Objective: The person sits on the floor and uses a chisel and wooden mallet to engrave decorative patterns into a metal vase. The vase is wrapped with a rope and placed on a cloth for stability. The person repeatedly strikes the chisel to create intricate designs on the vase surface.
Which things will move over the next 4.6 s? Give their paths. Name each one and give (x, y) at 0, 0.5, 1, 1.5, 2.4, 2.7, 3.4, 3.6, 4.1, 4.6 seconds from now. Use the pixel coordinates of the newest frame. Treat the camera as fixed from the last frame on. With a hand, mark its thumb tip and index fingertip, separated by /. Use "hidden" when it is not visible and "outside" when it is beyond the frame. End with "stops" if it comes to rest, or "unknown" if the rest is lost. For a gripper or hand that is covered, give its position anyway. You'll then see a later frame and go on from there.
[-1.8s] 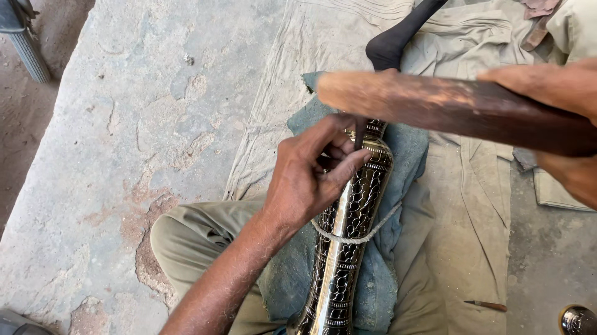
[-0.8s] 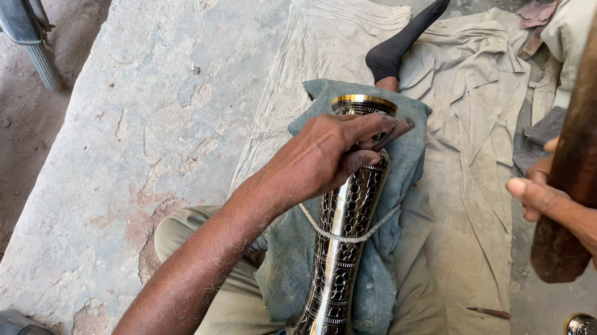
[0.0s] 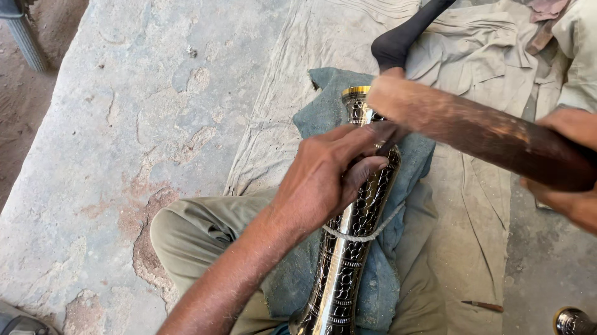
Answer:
metal chisel: (388, 145) (414, 170) (371, 128) (367, 125) (346, 138) (371, 135) (386, 164) (311, 92) (375, 145) (405, 160)
wooden mallet stick: (480, 133) (497, 204) (558, 257) (492, 56) (573, 21) (476, 113) (474, 196) (462, 199) (499, 234) (523, 169)
left hand: (390, 162)/(393, 125) (396, 182)/(426, 153) (371, 154)/(376, 118) (374, 150)/(367, 108) (361, 154)/(342, 122) (372, 162)/(369, 123) (374, 176)/(388, 152) (327, 102)/(315, 75) (374, 166)/(380, 135) (390, 179)/(411, 144)
right hand: (511, 166)/(527, 145) (491, 234)/(506, 234) (531, 230)/(555, 211) (532, 100)/(567, 76) (534, 127)/(509, 81) (525, 170)/(519, 130) (474, 246)/(487, 224) (425, 243)/(426, 219) (401, 262)/(421, 243) (462, 228)/(475, 213)

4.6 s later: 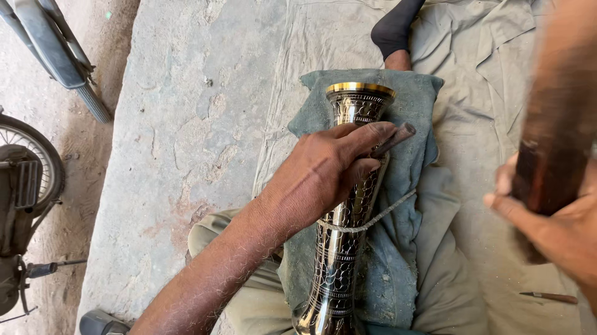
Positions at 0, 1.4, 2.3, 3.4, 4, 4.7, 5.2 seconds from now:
metal chisel: (391, 142) (355, 162) (403, 193) (342, 153) (322, 164) (377, 161) (405, 180)
wooden mallet stick: (560, 126) (468, 97) (469, 216) (422, 114) (359, 72) outside (509, 191)
left hand: (379, 165)/(394, 125) (363, 176)/(354, 141) (389, 191)/(419, 171) (353, 172)/(336, 138) (344, 174)/(319, 158) (372, 181)/(376, 145) (390, 191)/(411, 164)
right hand: (495, 204)/(508, 185) (535, 162)/(521, 123) (472, 239)/(484, 237) (508, 125)/(470, 91) (494, 104)/(444, 56) (534, 172)/(543, 145) (490, 229)/(506, 221)

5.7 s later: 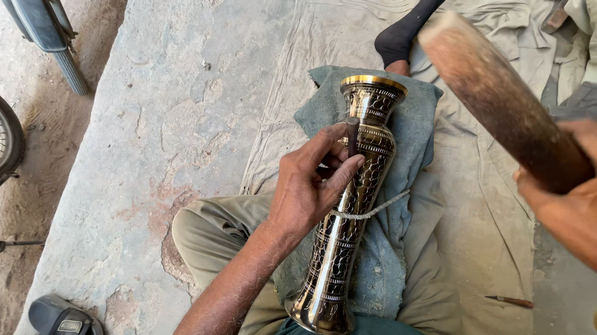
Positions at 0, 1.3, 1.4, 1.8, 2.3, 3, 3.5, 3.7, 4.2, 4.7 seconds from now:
metal chisel: (353, 140) (412, 183) (413, 186) (410, 164) (411, 192) (436, 161) (436, 192) (434, 195) (429, 155) (395, 121)
wooden mallet stick: (504, 104) (488, 246) (476, 245) (503, 246) (448, 236) (490, 199) (479, 234) (476, 229) (534, 213) (535, 61)
left hand: (361, 163)/(352, 126) (397, 162)/(430, 170) (399, 163)/(432, 174) (398, 179)/(422, 160) (404, 166)/(437, 176) (420, 134)/(431, 146) (430, 175)/(424, 173) (425, 177)/(421, 175) (412, 136)/(440, 141) (391, 144)/(399, 106)
right hand: (518, 169)/(533, 159) (431, 271)/(450, 257) (427, 280)/(443, 265) (440, 274)/(452, 268) (426, 268)/(438, 261) (440, 236)/(456, 222) (437, 224)/(454, 217) (439, 223)/(459, 218) (471, 208)/(491, 207) (507, 132)/(513, 102)

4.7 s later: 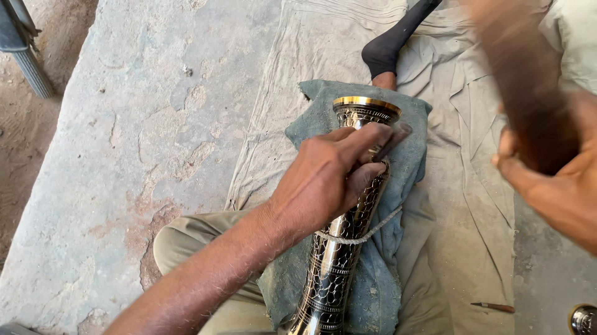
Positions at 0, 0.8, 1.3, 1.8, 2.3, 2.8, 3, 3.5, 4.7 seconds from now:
metal chisel: (390, 144) (421, 170) (418, 180) (420, 197) (413, 188) (408, 171) (397, 154) (352, 143) (410, 176)
wooden mallet stick: (522, 84) (546, 213) (527, 244) (467, 241) (473, 226) (527, 191) (563, 235) (478, 60) (499, 211)
left hand: (386, 167)/(394, 130) (402, 175)/(430, 155) (397, 181)/(437, 168) (412, 175)/(432, 182) (402, 185)/(430, 175) (385, 188)/(408, 158) (383, 178)/(396, 144) (360, 169)/(349, 134) (392, 186)/(426, 158)
right hand: (496, 152)/(502, 123) (493, 225)/(520, 209) (465, 257)/(482, 255) (435, 256)/(450, 252) (453, 251)/(468, 257) (491, 234)/(506, 228) (502, 205)/(529, 174) (484, 129)/(486, 61) (483, 267)/(497, 242)

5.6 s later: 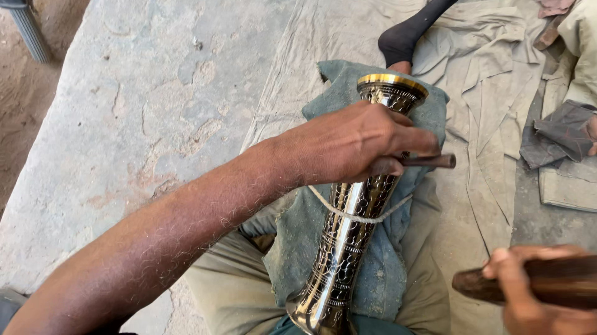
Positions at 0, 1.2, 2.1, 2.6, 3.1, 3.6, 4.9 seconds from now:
metal chisel: (424, 162) (366, 123) (398, 119) (431, 148) (429, 169) (421, 137) (296, 124)
wooden mallet stick: (536, 282) (499, 32) outside (551, 242) (471, 233) (505, 173) (529, 113)
left hand: (407, 179)/(429, 155) (384, 140)/(366, 127) (398, 144)/(394, 105) (421, 161)/(443, 133) (412, 174)/(454, 165) (409, 156)/(424, 128) (323, 134)/(307, 120)
right hand: (489, 251)/(495, 258) (527, 109)/(527, 70) (533, 143)/(547, 111) (500, 245)/(524, 225) (460, 264)/(490, 235) (491, 234)/(507, 221) (517, 187)/(537, 163)

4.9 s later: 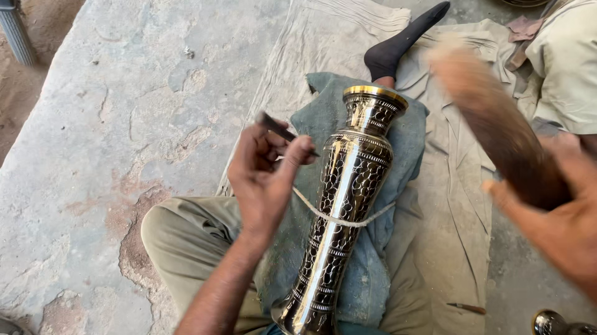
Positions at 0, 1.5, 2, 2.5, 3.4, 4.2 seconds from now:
metal chisel: (284, 132) (409, 199) (413, 187) (394, 163) (367, 147) (370, 156)
wooden mallet stick: (499, 128) (469, 252) (524, 301) (531, 207) (490, 100) hidden
left hand: (310, 142)/(295, 129) (390, 186)/(417, 187) (393, 175)/(414, 187) (373, 179)/(395, 156) (360, 173)/(369, 135) (367, 178)/(377, 141)
right hand: (491, 197)/(508, 174) (440, 273)/(463, 262) (448, 281)/(455, 270) (483, 259)/(496, 237) (505, 161)/(496, 135) (493, 137)/(501, 103)

